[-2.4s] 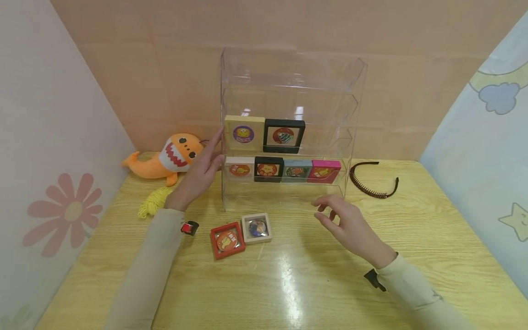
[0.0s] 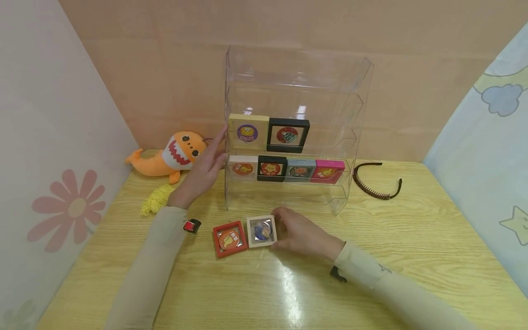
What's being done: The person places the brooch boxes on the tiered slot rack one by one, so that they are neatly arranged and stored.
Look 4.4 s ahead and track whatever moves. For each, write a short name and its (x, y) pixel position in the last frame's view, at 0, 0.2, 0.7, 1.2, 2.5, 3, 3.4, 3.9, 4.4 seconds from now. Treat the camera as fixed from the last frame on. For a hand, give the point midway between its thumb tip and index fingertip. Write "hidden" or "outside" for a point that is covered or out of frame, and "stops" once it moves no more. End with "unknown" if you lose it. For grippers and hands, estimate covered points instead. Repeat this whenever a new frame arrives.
white square brooch box: (262, 231) (265, 235) (268, 237) (268, 240) (255, 185) (245, 185) (243, 190) (242, 195) (243, 195)
right hand: (275, 234) (279, 236) (281, 235) (282, 236) (269, 187) (260, 188) (256, 193) (255, 195) (260, 194)

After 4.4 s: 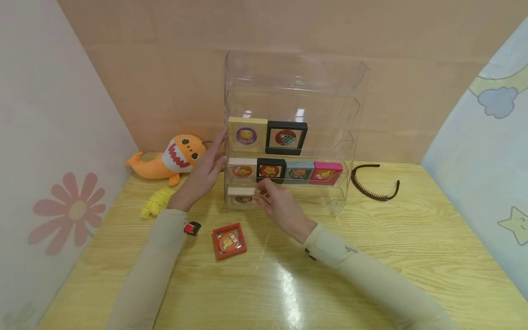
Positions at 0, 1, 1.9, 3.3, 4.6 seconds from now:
red square brooch box: (229, 241) (229, 241) (229, 241) (235, 238) (253, 221)
right hand: (259, 195) (262, 232) (250, 239) (249, 240) (268, 219)

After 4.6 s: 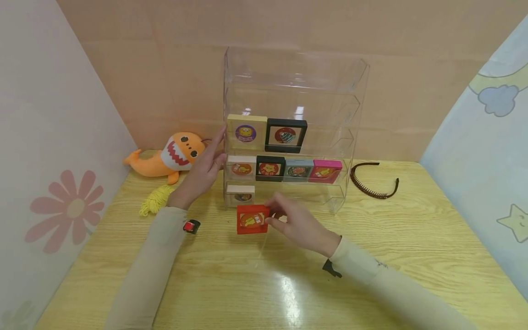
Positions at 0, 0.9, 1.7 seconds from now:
red square brooch box: (252, 219) (272, 190) (268, 196)
right hand: (267, 217) (287, 192) (284, 196)

